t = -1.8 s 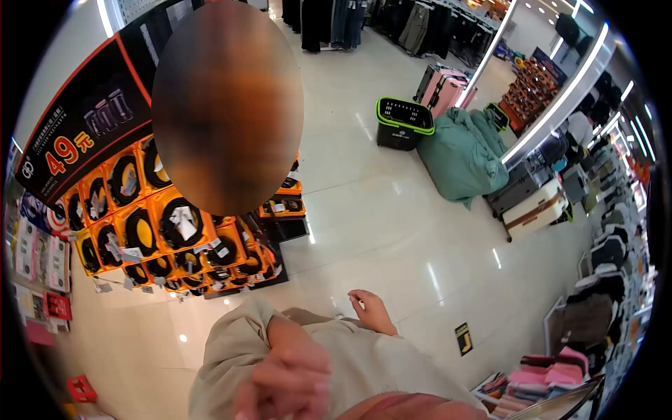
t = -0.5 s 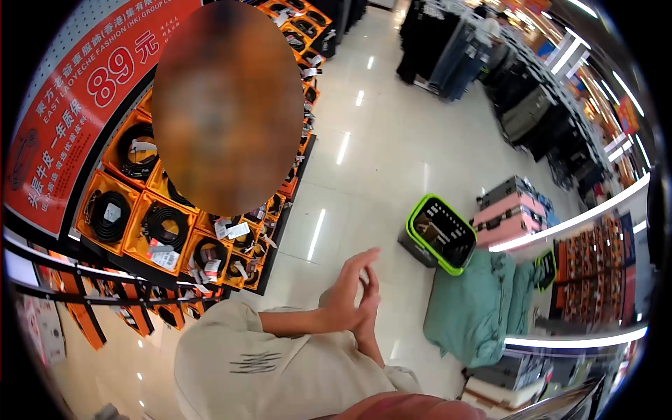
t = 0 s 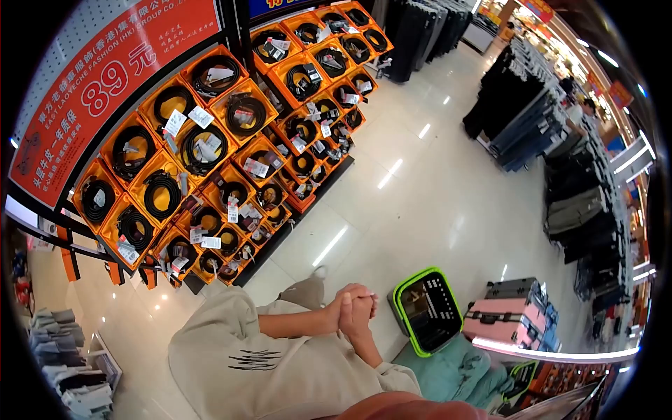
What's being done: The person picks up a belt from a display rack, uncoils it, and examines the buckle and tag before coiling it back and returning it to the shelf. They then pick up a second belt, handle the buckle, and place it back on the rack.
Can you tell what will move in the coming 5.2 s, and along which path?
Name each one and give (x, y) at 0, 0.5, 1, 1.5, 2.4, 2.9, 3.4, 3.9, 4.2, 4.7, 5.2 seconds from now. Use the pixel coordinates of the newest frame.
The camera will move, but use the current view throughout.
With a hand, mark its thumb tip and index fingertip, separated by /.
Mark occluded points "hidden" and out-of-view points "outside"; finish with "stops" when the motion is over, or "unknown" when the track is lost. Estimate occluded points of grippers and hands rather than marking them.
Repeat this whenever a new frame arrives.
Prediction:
black leather belt: (375, 41) (375, 41) (375, 41) (375, 41) (375, 41) (373, 41) (395, 31) (420, 43) (423, 51) (418, 77) (448, 113)
left hand: (367, 291)/(373, 298) (418, 197)/(426, 205) (428, 142)/(437, 149) (426, 97)/(432, 100) (396, 41)/(389, 46) (389, 43)/(377, 50) (406, 37)/(388, 32) (434, 41)/(417, 27) (432, 45)/(419, 34) (427, 34)/(419, 36) (454, 47)/(448, 48)
right hand: (347, 294)/(341, 293) (412, 200)/(410, 218) (423, 143)/(422, 158) (422, 100)/(424, 112) (401, 32)/(398, 26) (377, 32)/(375, 28) (403, 27)/(404, 21) (413, 41)/(407, 40) (416, 48)/(411, 48) (418, 83)/(414, 86) (424, 113)/(430, 112)

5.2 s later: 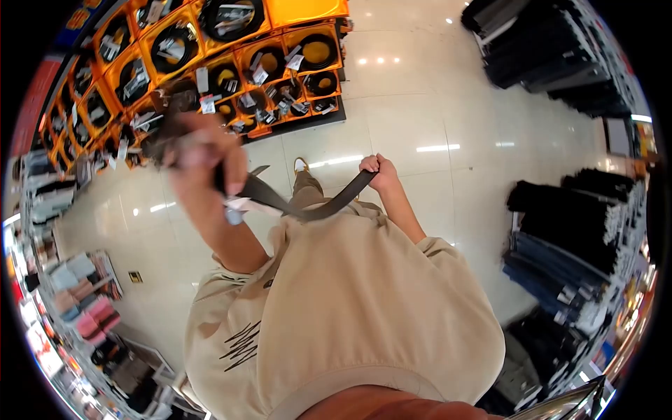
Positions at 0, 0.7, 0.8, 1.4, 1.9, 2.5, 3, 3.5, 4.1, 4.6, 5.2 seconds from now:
black leather belt: (304, 212) (308, 170) (290, 172) (275, 173) (269, 193) (253, 187) (234, 208) (230, 250) (228, 269) (225, 205) (257, 190)
left hand: (188, 150)/(210, 128) (261, 189)/(252, 176) (204, 207)/(199, 196) (145, 226)/(149, 227) (198, 190)/(193, 175) (194, 188)/(207, 192) (217, 217)/(220, 192) (136, 202)/(136, 205) (134, 205)/(133, 208) (199, 211)/(188, 195) (227, 213)/(219, 195)
right hand: (376, 152)/(377, 160) (390, 111)/(383, 127) (410, 105)/(403, 115) (428, 100)/(407, 122) (346, 135)/(330, 155) (298, 179)/(291, 154) (257, 199)/(245, 185) (276, 210)/(281, 214) (288, 214)/(312, 235) (242, 202)/(241, 189) (273, 197)/(278, 176)

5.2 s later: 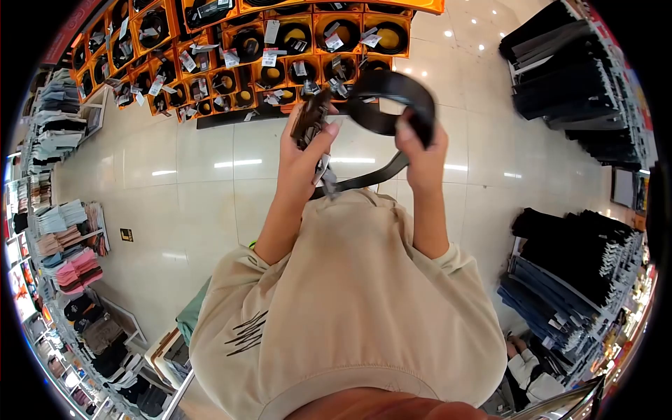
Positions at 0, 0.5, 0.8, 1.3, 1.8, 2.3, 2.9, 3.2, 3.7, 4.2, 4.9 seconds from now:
black leather belt: (373, 118) (378, 120) (383, 142) (361, 120) (358, 160) (372, 157) (380, 171) (377, 177) (370, 165) (372, 181) (370, 176)
left hand: (335, 130)/(327, 112) (353, 156)/(352, 134) (334, 130)/(330, 135) (336, 131)/(338, 139) (337, 133)/(336, 134) (360, 162)/(348, 151) (374, 168)/(382, 164) (377, 169)/(386, 162) (379, 147)/(380, 144) (390, 161)/(390, 158) (389, 153)/(389, 149)
right hand: (396, 124)/(400, 109) (393, 136)/(405, 92) (418, 138)/(424, 103) (398, 114)/(406, 108) (374, 137)/(376, 127) (386, 122)/(387, 110) (393, 137)/(386, 112) (385, 137)/(367, 108) (399, 116)/(382, 103) (397, 128)/(384, 100) (408, 120)/(397, 98)

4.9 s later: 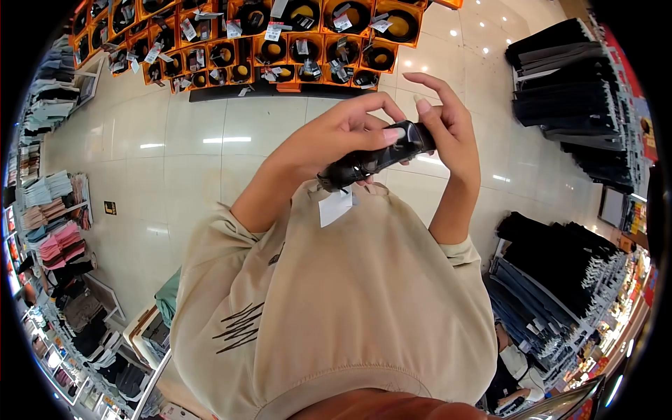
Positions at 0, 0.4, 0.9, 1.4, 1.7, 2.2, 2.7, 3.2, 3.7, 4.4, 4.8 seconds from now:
black leather belt: (376, 155) (372, 154) (362, 134) (333, 108) (333, 113) (341, 133) (333, 125) (332, 120) (301, 128) (292, 108) (289, 121)
left hand: (401, 132)/(399, 129) (394, 132)/(390, 128) (378, 104)/(378, 98) (300, 72)/(303, 77) (313, 81)/(308, 87) (323, 96)/(316, 98) (296, 93)/(312, 96) (307, 86)/(325, 91) (225, 69)/(243, 56) (223, 71)/(248, 54) (214, 76)/(236, 59)
right hand: (421, 103)/(411, 79) (407, 97)/(399, 81) (417, 79)/(415, 68) (350, 163)/(353, 144) (354, 153)/(360, 132) (376, 129)/(384, 129) (355, 144)/(366, 140) (335, 147)/(348, 159) (385, 192)/(402, 189) (342, 151)/(348, 134) (343, 178)/(351, 173)

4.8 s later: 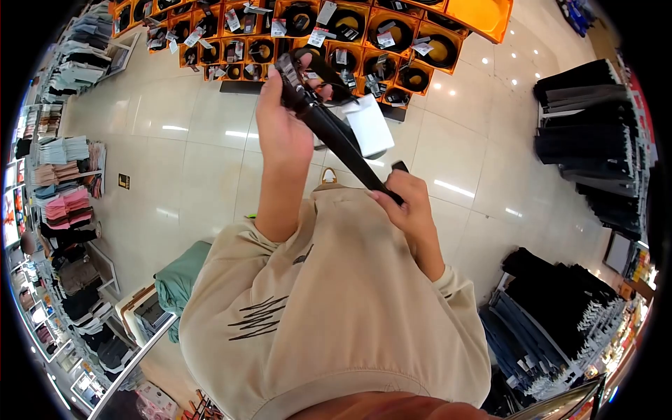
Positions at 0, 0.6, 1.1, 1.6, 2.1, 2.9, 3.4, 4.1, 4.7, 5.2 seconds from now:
black leather belt: (334, 131) (377, 97) (396, 139) (393, 162) (392, 178) (400, 167) (398, 165) (422, 189) (431, 167) (424, 156)
left hand: (268, 72)/(291, 61) (340, 71)/(360, 81) (391, 115)/(411, 131) (377, 142)/(375, 142) (407, 166)/(405, 166) (376, 155)/(377, 152) (368, 150)/(366, 150) (342, 113)/(356, 129) (420, 159)/(422, 148) (403, 149)/(414, 151)
right hand: (374, 194)/(382, 190) (442, 152)/(444, 150) (435, 125)/(416, 140) (456, 151)/(459, 172) (405, 152)/(413, 167) (453, 146)/(459, 172) (451, 146)/(456, 166) (499, 140)/(493, 158) (450, 135)/(457, 134) (438, 161)/(446, 145)

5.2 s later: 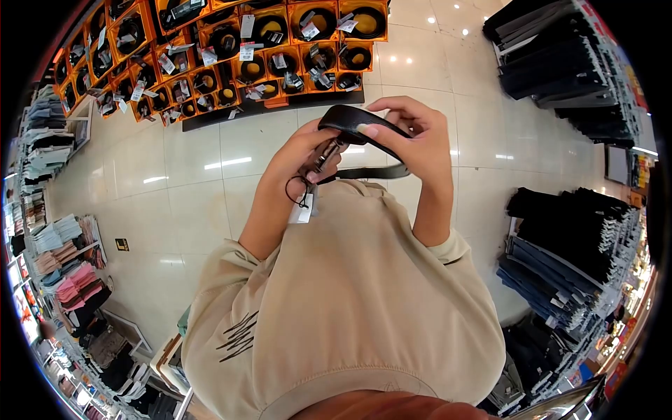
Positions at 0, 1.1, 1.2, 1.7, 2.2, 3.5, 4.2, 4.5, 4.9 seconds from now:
black leather belt: (355, 128) (367, 120) (361, 121) (356, 126) (342, 126) (356, 137) (363, 152) (358, 130) (355, 147)
left hand: (333, 128)/(346, 127) (356, 140)/(358, 140) (355, 141)/(359, 139) (348, 139)/(347, 134) (326, 118)/(335, 115) (339, 150)/(330, 121) (357, 168)/(354, 142) (357, 137)/(354, 121) (352, 157)/(350, 143)
right hand: (368, 128)/(373, 109) (351, 134)/(373, 119) (348, 135)/(369, 120) (334, 143)/(360, 119) (341, 150)/(350, 117) (365, 132)/(361, 139) (367, 138)/(369, 143) (366, 133)/(363, 101) (348, 155)/(354, 122)

